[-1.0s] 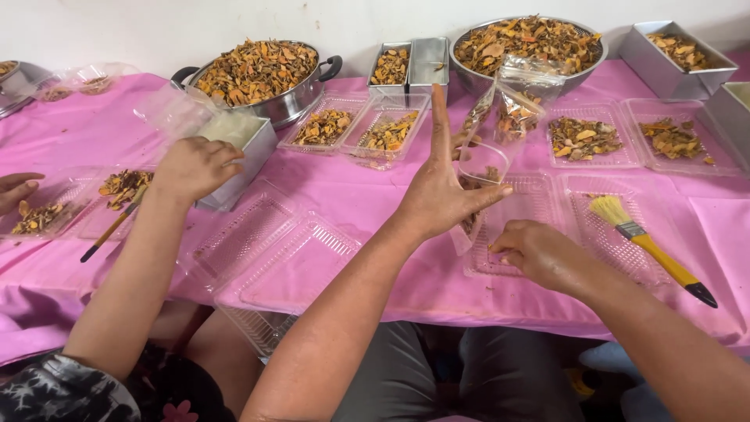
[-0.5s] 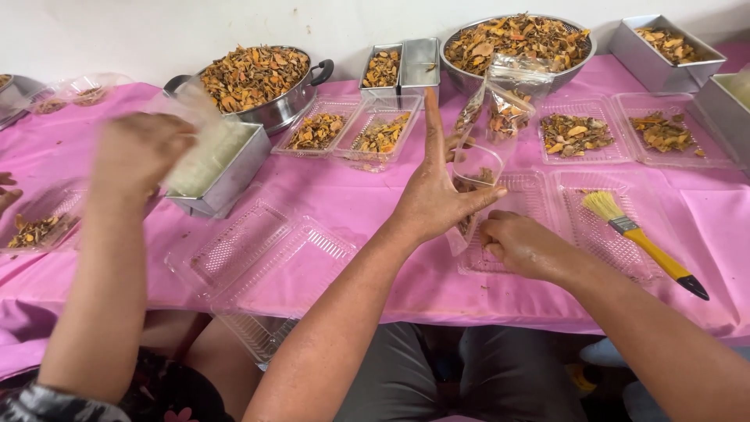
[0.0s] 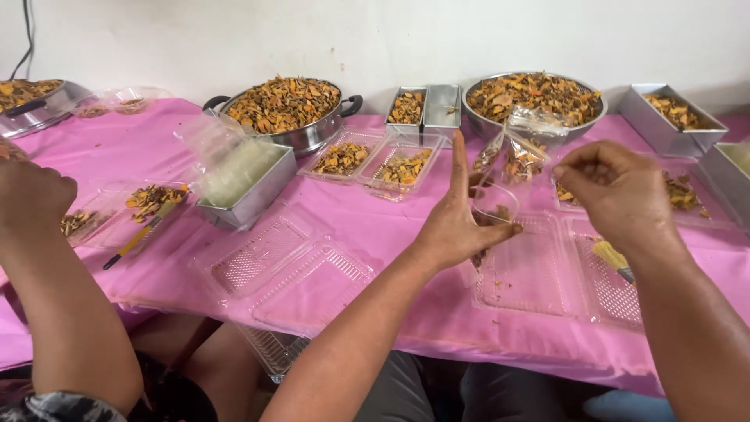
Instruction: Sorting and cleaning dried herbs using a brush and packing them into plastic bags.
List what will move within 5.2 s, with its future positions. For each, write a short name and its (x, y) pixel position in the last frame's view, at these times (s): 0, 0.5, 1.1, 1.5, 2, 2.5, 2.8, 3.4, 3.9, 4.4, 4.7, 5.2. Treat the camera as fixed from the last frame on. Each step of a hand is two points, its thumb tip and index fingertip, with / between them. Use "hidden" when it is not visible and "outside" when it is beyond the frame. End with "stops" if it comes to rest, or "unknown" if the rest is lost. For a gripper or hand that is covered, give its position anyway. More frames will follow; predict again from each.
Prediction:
small clear zip bag of dried herbs: (490, 220) (489, 229) (588, 237) (542, 237) (536, 231) (532, 240) (556, 244) (545, 274) (538, 261) (534, 242) (530, 248) (539, 251)
left hand: (522, 231)/(452, 131) (528, 201)/(435, 123) (537, 196)/(546, 173) (505, 187)/(508, 180) (517, 201)/(523, 187) (523, 193)/(524, 188) (530, 203)/(534, 196) (551, 233)/(549, 222) (547, 217)/(548, 212) (533, 209)/(529, 207) (528, 204)/(522, 204) (524, 203)/(524, 202)
right hand: (551, 181)/(552, 174) (512, 219)/(507, 178) (576, 175)/(584, 193) (572, 207)/(552, 169) (572, 192)/(567, 198) (562, 205)/(565, 207) (576, 202)/(580, 174) (559, 238)/(557, 238) (560, 227)/(557, 217) (571, 221)/(568, 220) (581, 211)/(581, 210) (597, 206)/(590, 199)

